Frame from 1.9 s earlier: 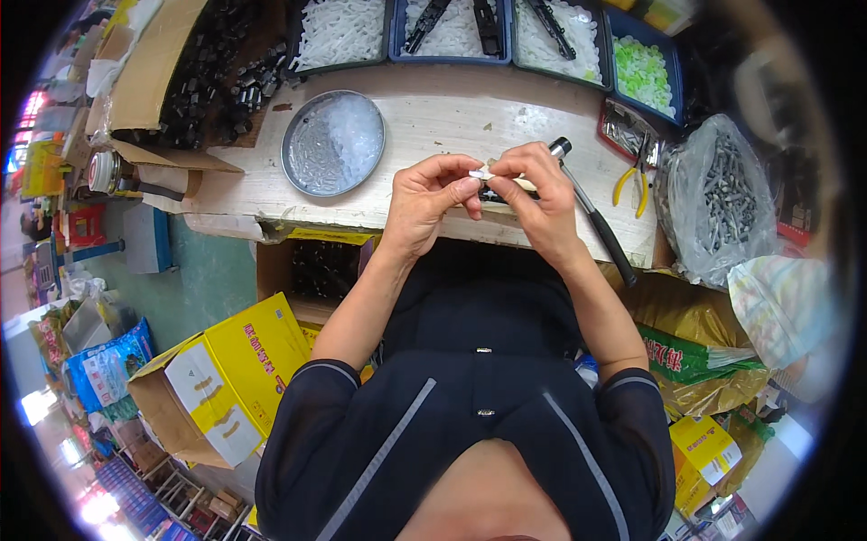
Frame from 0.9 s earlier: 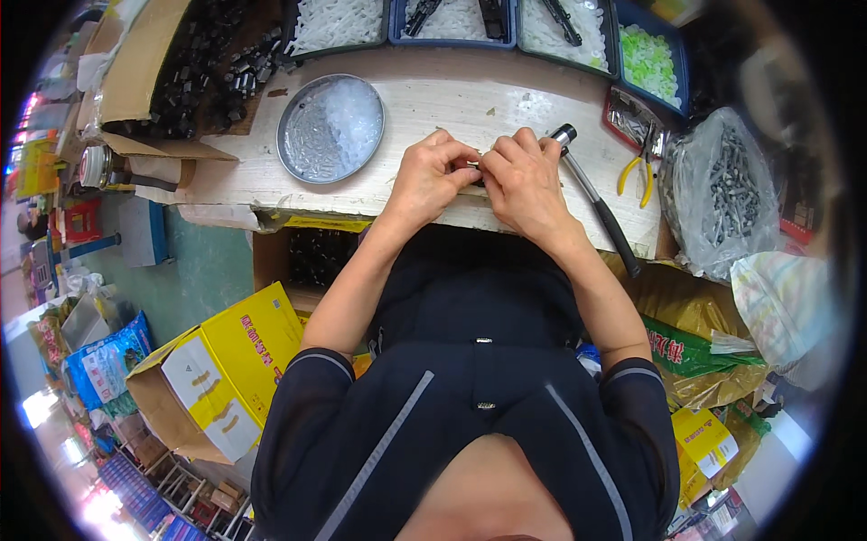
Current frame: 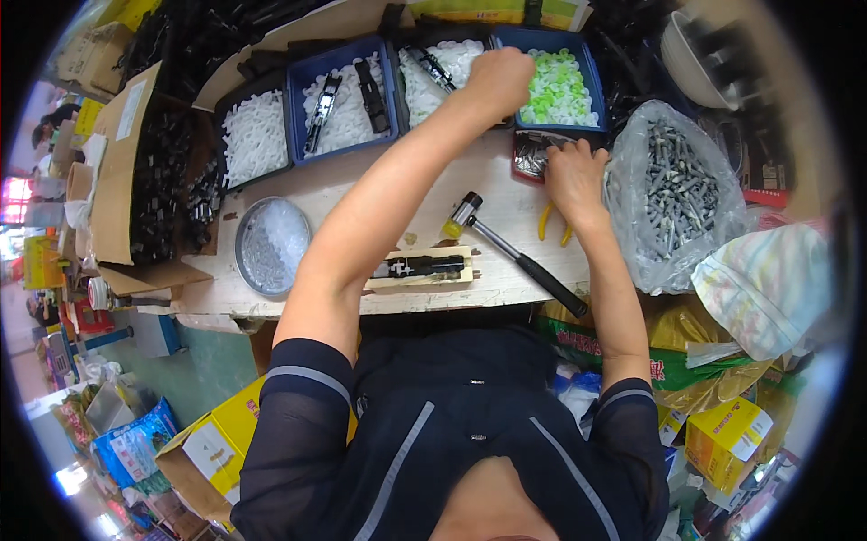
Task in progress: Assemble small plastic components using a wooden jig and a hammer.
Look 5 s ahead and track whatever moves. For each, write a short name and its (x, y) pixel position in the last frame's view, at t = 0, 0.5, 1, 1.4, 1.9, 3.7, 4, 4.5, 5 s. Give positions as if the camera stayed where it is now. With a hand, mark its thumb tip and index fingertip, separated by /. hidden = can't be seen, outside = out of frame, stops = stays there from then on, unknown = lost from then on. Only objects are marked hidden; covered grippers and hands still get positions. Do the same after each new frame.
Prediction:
small green plastic part: hidden hidden (471, 202) (444, 240) (414, 249) hidden hidden (414, 265) (414, 265)
thin metal pin: hidden hidden (489, 196) (448, 234) (419, 251) hidden hidden hidden hidden
left hand: (518, 87)/(518, 80) (534, 85)/(535, 85) (470, 206)/(479, 192) (436, 239)/(450, 231) (405, 251)/(417, 241) (423, 267)/(422, 258) (412, 263)/(410, 248) (289, 131)/(283, 114) (247, 161)/(248, 151)
right hand: (556, 167)/(554, 161) (556, 174)/(549, 162) (511, 200)/(508, 191) (470, 233)/(465, 230) (434, 252)/(431, 243) (679, 169)/(688, 156) (662, 176)/(678, 152) (671, 172)/(678, 157) (664, 195)/(669, 181)

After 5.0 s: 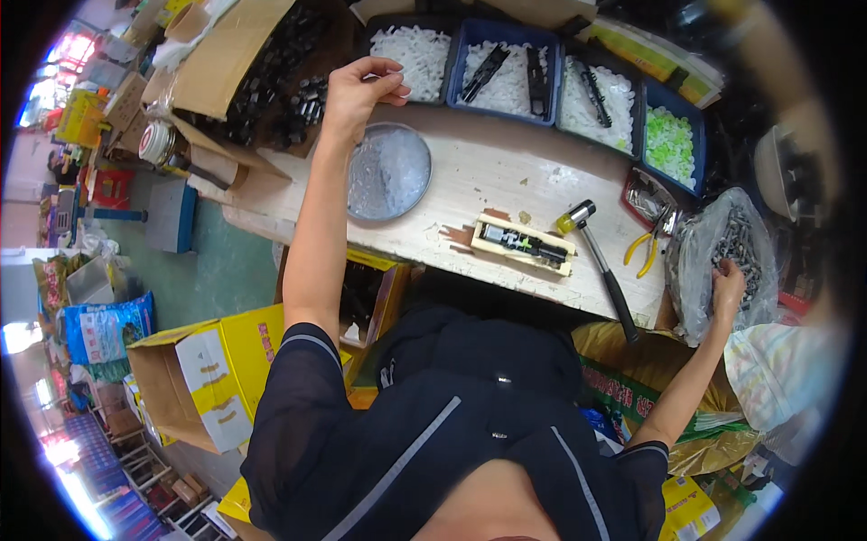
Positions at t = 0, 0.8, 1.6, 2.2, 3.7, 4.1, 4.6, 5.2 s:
grey plunger piece: (719, 265) hidden (546, 218) (554, 232) (570, 240) (571, 238) (558, 251) (551, 249)
slim white plastic piece: (374, 77) hidden (520, 212) (532, 226) (549, 236) (553, 236) (541, 242) (535, 242)
left hand: (400, 79)/(403, 70) (373, 155)/(375, 148) (505, 215)/(508, 204) (522, 229)/(524, 218) (529, 237)/(539, 230) (528, 242)/(537, 234) (517, 246)/(524, 225) (521, 249)/(528, 229)
right hand: (717, 274)/(724, 264) (747, 262)/(749, 251) (550, 232)/(558, 221) (556, 244)/(565, 237) (569, 250)/(576, 238) (566, 253)/(566, 238) (566, 258)/(570, 246) (562, 255)/(563, 246)

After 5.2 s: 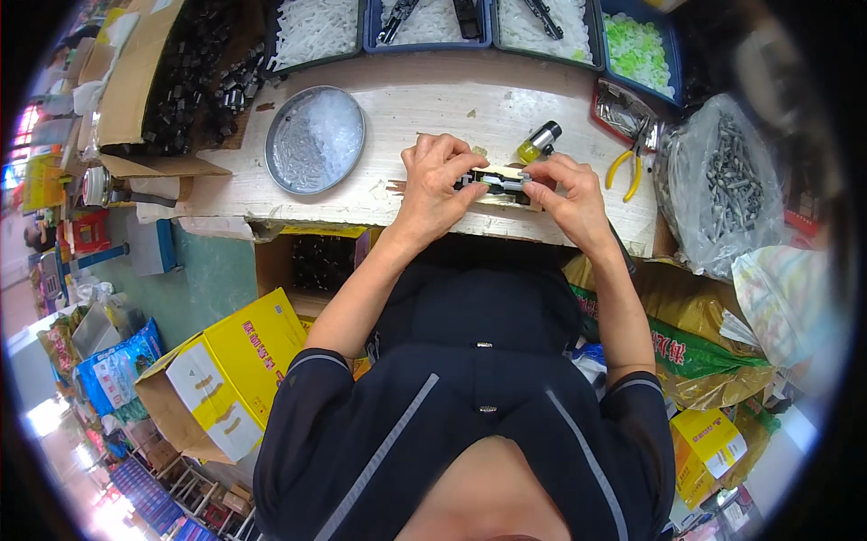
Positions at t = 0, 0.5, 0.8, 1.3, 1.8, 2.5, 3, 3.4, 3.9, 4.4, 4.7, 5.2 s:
yellow-faced hammer with black grip: (549, 151) (549, 151) (549, 151) (549, 151) (549, 151) (549, 151) (549, 151) (549, 151) (549, 151) (549, 151) (549, 151) (580, 186)
black plastic housing cover: hidden hidden hidden hidden hidden hidden outside (627, 27) (462, 178) (458, 178) (460, 176) (495, 180)
left hand: (481, 189)/(483, 166) (481, 190)/(482, 172) (478, 188)/(482, 186) (471, 193)/(469, 190) (474, 199)/(475, 194) (475, 193)/(476, 189) (478, 197)/(478, 193) (475, 189)/(474, 163) (445, 191)/(441, 154) (444, 192)/(447, 148) (439, 190)/(450, 152) (441, 188)/(487, 180)
right hand: (529, 188)/(529, 177) (526, 193)/(528, 181) (533, 194)/(529, 183) (533, 180)/(524, 172) outside outside outside (608, 27)/(608, 9) (475, 193)/(469, 163) (469, 194)/(462, 163) (466, 192)/(460, 160) (566, 176)/(569, 159)

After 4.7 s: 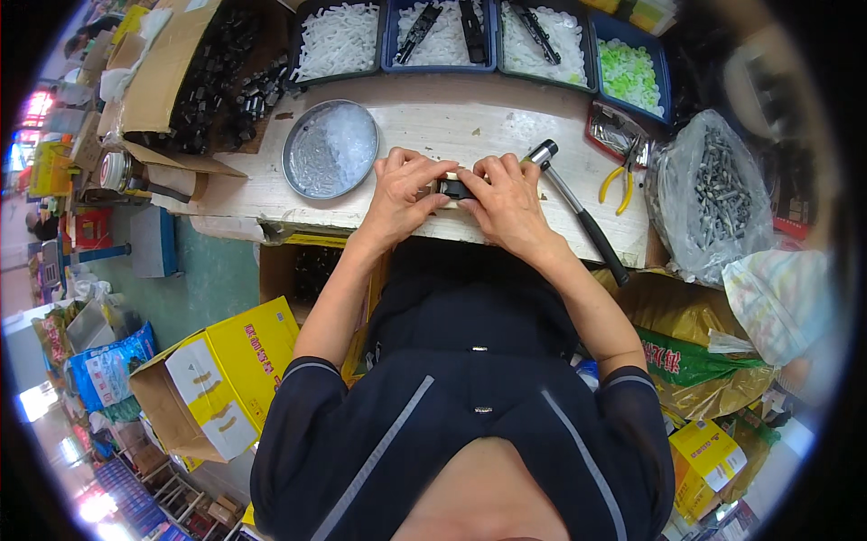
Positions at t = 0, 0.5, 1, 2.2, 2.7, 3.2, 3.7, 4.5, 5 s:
yellow-faced hammer with black grip: (578, 210) (574, 197) (574, 235) (520, 233) (571, 207) stops
yellow-handled pliers: (623, 173) (623, 173) (623, 173) (623, 173) (623, 173) (629, 177) (506, 209) (508, 219) (634, 184)
black plastic housing base: (496, 200) (496, 200) (496, 200) (496, 200) (496, 200) (452, 187) (441, 198) (395, 273) hidden
black plastic housing cover: (463, 189) (496, 193) (496, 193) (496, 193) (496, 193) (452, 181) (442, 193) (395, 268) hidden
left hand: (444, 202)/(455, 166) (445, 200)/(488, 193) (446, 192)/(494, 195) (424, 205)/(407, 139) (487, 206)/(505, 175) (462, 155)/(467, 142) (456, 190)/(463, 179) (411, 248)/(423, 253) (280, 184)/(277, 184)
right hand: (469, 204)/(463, 174) (562, 191)/(564, 175) (546, 218)/(554, 213) (490, 209)/(485, 185) (567, 192)/(571, 175) (619, 181)/(631, 182) (505, 227)/(516, 219) (510, 248)/(521, 235) (621, 195)/(639, 189)

